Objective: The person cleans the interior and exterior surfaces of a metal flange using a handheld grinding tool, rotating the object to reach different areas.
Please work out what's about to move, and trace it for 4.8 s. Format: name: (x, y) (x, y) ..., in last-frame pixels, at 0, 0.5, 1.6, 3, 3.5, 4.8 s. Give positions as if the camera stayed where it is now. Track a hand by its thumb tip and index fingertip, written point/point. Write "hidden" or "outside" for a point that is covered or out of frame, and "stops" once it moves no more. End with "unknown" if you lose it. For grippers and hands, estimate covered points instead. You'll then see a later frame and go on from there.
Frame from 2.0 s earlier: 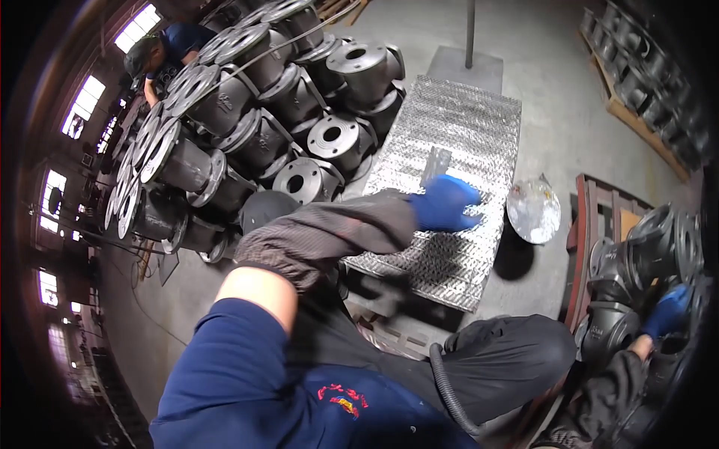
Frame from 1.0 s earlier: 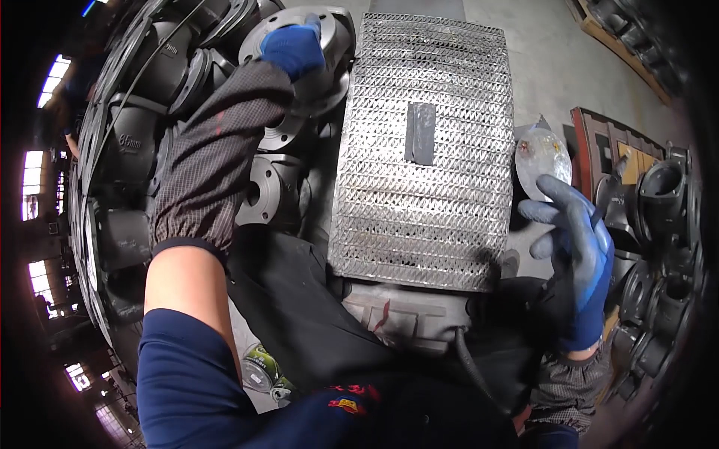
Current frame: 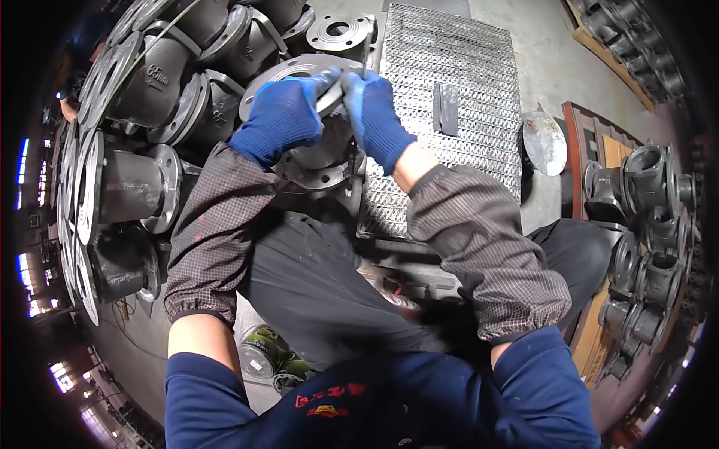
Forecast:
gray cast metal flanged valve body: (315, 126) (369, 168) (383, 180) (464, 213) (480, 213) (418, 209)
thin flat metal scraper blade: (366, 54) (459, 159) (504, 127) (558, 159) (579, 158) (510, 171)
left hand: (320, 108)/(333, 75) (402, 203)/(413, 151) (286, 143)/(290, 134) (399, 176)/(399, 157) (454, 218)/(422, 161) (356, 177)/(366, 165)
right hand: (344, 74)/(336, 77) (437, 176)/(425, 165) (490, 101)/(470, 116) (532, 174)/(521, 161) (564, 169)/(533, 156) (495, 192)/(485, 178)

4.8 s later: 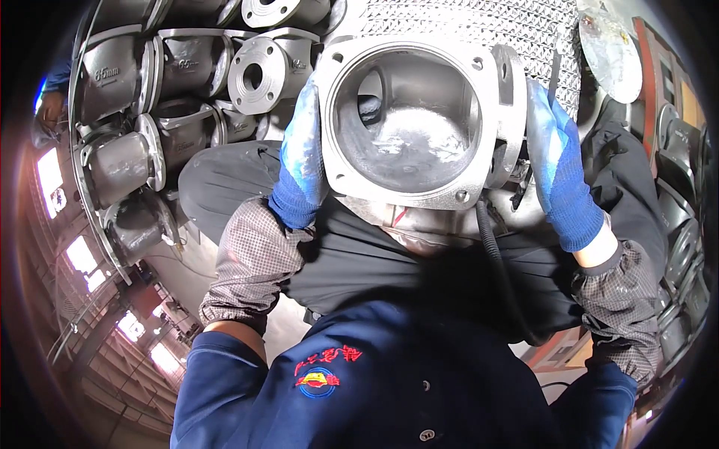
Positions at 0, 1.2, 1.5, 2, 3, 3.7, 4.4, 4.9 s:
gray cast metal flanged valve body: (416, 123) (415, 51) (417, 48) (419, 59) (425, 49) (409, 63) (441, 24) (441, 24)
pencil grinder with ribbed flexible shaft: (494, 264) (494, 264) (494, 264) (494, 264) (494, 264) (494, 264) (494, 264) (517, 260)
thin flat metal scraper blade: (554, 81) (538, 41) (541, 47) (543, 47) (550, 39) (534, 46) (589, 39) (632, 165)
left hand: (307, 98)/(332, 75) (309, 15)/(325, 5) (305, 20)/(319, 7) (309, 43)/(334, 33) (320, 10)/(350, 0) (297, 41)/(320, 21) (397, 96)/(394, 80) (491, 256)/(493, 244)
right hand: (529, 109)/(517, 84) (528, 48)/(507, 41) (528, 49)/(507, 40) (523, 50)/(506, 42) (533, 38)/(512, 31) (514, 46)/(488, 38) (569, 10)/(547, 14) (605, 128)/(573, 118)

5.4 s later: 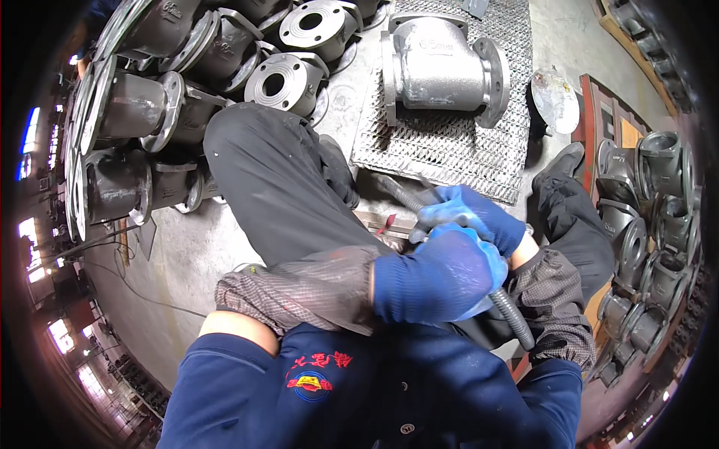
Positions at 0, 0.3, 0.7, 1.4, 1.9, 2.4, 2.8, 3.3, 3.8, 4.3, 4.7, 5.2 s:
pencil grinder with ribbed flexible shaft: (433, 213) (444, 201) (385, 182) (392, 175) (406, 166) (407, 141) (408, 161) (400, 164) (407, 152) (405, 158) (416, 172) (411, 173)
thin flat metal scraper blade: (433, 189) (518, 199) (521, 253) (418, 124) (436, 119) (430, 104) (438, 124) (431, 129) (435, 112) (433, 118) (437, 131) (432, 131)
left hand: (480, 287)/(486, 268) (369, 157)/(401, 187) (322, 86)/(375, 90) (388, 81)/(422, 106) (411, 113)/(424, 140) (411, 84)/(419, 105) (417, 108)/(417, 133) (409, 124)/(412, 146) (410, 105)/(412, 131) (410, 113)/(420, 137) (416, 127)/(426, 146) (413, 128)/(422, 148)
right hand: (437, 223)/(420, 213) (487, 232)/(449, 197) (477, 273)/(447, 231) (389, 145)/(377, 168) (408, 137)/(394, 144) (410, 97)/(386, 114) (412, 130)/(391, 139) (407, 146)/(389, 153) (409, 126)/(389, 136) (413, 133)/(390, 144) (414, 151)/(401, 155) (411, 151)/(398, 154)

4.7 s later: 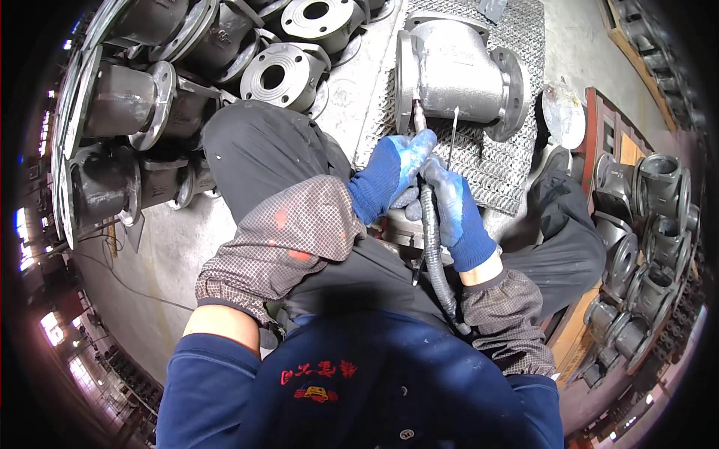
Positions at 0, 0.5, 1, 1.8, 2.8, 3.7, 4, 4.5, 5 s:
gray cast metal flanged valve body: (458, 74) (458, 74) (458, 74) (458, 74) (458, 74) (458, 74) (460, 76) (458, 75) (447, 105)
pencil grinder with ribbed flexible shaft: (427, 185) (420, 185) (418, 190) (415, 235) (381, 224) (425, 190) (549, 154) (530, 141) (525, 156)
thin flat metal scraper blade: (452, 144) (445, 142) (443, 148) (481, 103) (419, 104) (451, 181) (584, 128) (561, 100) (544, 88)
left hand: (428, 136)/(436, 156) (426, 137)/(432, 158) (424, 140)/(430, 159) (433, 218)/(439, 235) (393, 199)/(400, 206) (429, 158)/(431, 146) (421, 55)/(409, 43) (382, 47)/(382, 55) (388, 31)/(411, 42)
right hand: (426, 163)/(411, 165) (423, 162)/(408, 163) (423, 169)/(407, 170) (468, 125)/(465, 101) (419, 147)/(428, 116) (433, 190)/(421, 170) (550, 134)/(526, 126) (535, 97)/(525, 94) (517, 107)/(506, 99)

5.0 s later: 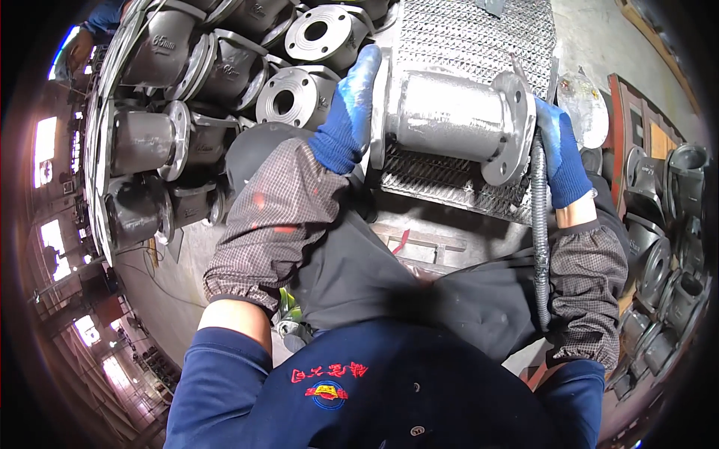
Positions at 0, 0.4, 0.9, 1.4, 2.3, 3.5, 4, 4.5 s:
gray cast metal flanged valve body: (447, 118) (445, 135) (446, 138) (436, 145) (422, 89) (504, 166) (444, 163) (425, 150)
pencil grinder with ribbed flexible shaft: (538, 163) (536, 167) (521, 211) (523, 212) (512, 142) (569, 194) (536, 178) (517, 163)
thin flat metal scraper blade: (553, 84) (547, 90) (547, 128) (545, 119) (534, 61) (598, 157) (574, 138) (545, 127)
left hand: (371, 51)/(401, 56) (375, 72)/(399, 73) (365, 94)/(388, 88) (377, 88)/(382, 59) (345, 27)/(360, 24) (508, 229)/(555, 205) (388, 83)/(419, 87) (382, 109)/(387, 81)
right hand: (525, 109)/(514, 101) (523, 117)/(510, 111) (525, 137)/(515, 134) (524, 130)/(506, 129) (509, 68)/(492, 72) (575, 156)/(558, 150) (532, 142)/(517, 150) (510, 129)/(502, 136)

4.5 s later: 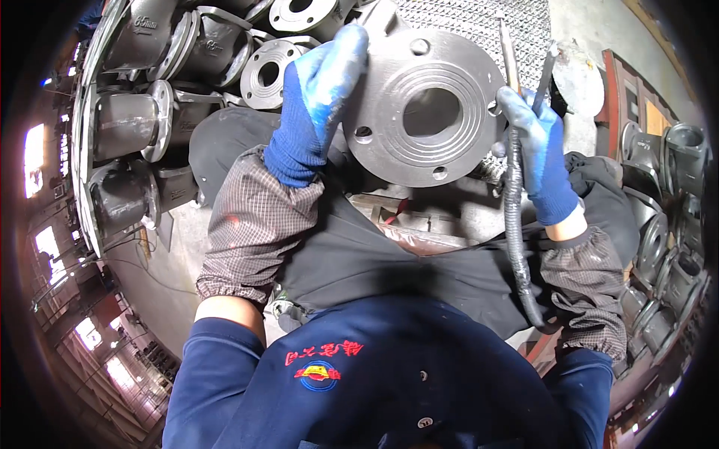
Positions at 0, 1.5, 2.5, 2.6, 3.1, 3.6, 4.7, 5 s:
gray cast metal flanged valve body: (418, 107) (456, 72) (451, 75) (450, 78) (449, 102) (450, 96) stops
pencil grinder with ribbed flexible shaft: (515, 123) (528, 133) (569, 72) (546, 45) (495, 75) (500, 80) stops
thin flat metal scraper blade: (543, 88) (563, 81) (609, 54) (578, 17) (429, 48) (428, 55) (429, 54) (425, 48)
left hand: (372, 59)/(377, 36) (390, 29)/(400, 18) (379, 86)/(382, 52) (380, 93)/(381, 55) (378, 118)/(386, 92) (378, 110)/(387, 89) (378, 107)/(382, 79) (379, 109)/(382, 77)
right hand: (507, 88)/(498, 96) (536, 78)/(521, 73) (556, 66)/(554, 56) (544, 42)/(529, 23) (456, 70)/(451, 69) (452, 76)/(447, 75) (462, 59)/(457, 57) (461, 57)/(456, 56)

